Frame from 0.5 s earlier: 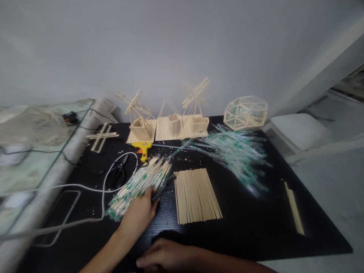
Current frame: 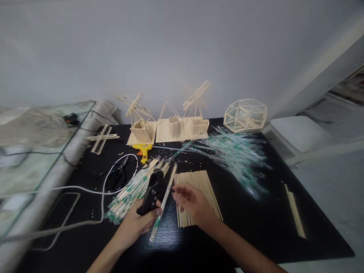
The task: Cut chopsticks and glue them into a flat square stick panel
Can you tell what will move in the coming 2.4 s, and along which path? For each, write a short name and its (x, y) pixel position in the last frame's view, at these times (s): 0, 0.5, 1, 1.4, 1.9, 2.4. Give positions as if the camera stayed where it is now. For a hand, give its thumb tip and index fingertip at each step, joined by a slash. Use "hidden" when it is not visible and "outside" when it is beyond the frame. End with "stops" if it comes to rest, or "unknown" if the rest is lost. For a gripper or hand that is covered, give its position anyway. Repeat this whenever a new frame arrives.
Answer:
black cutting pliers: (150, 194) (166, 208) (171, 233) (175, 241) (173, 232) (163, 225)
pair of wooden chopsticks: (164, 202) (177, 211) (187, 212) (190, 214) (190, 210) (273, 182)
clear and green plastic chopstick wrapper: (163, 205) (176, 216) (183, 227) (184, 234) (182, 234) (177, 218)
left hand: (162, 208)/(159, 211) (179, 226)/(172, 228) (178, 244)/(173, 258) (181, 249)/(176, 261) (181, 242)/(176, 253) (171, 233)/(166, 242)
right hand: (171, 195)/(172, 191) (178, 186)/(182, 194) (192, 186)/(192, 191) (191, 194)/(193, 201) (188, 202)/(186, 209) (272, 160)/(267, 166)

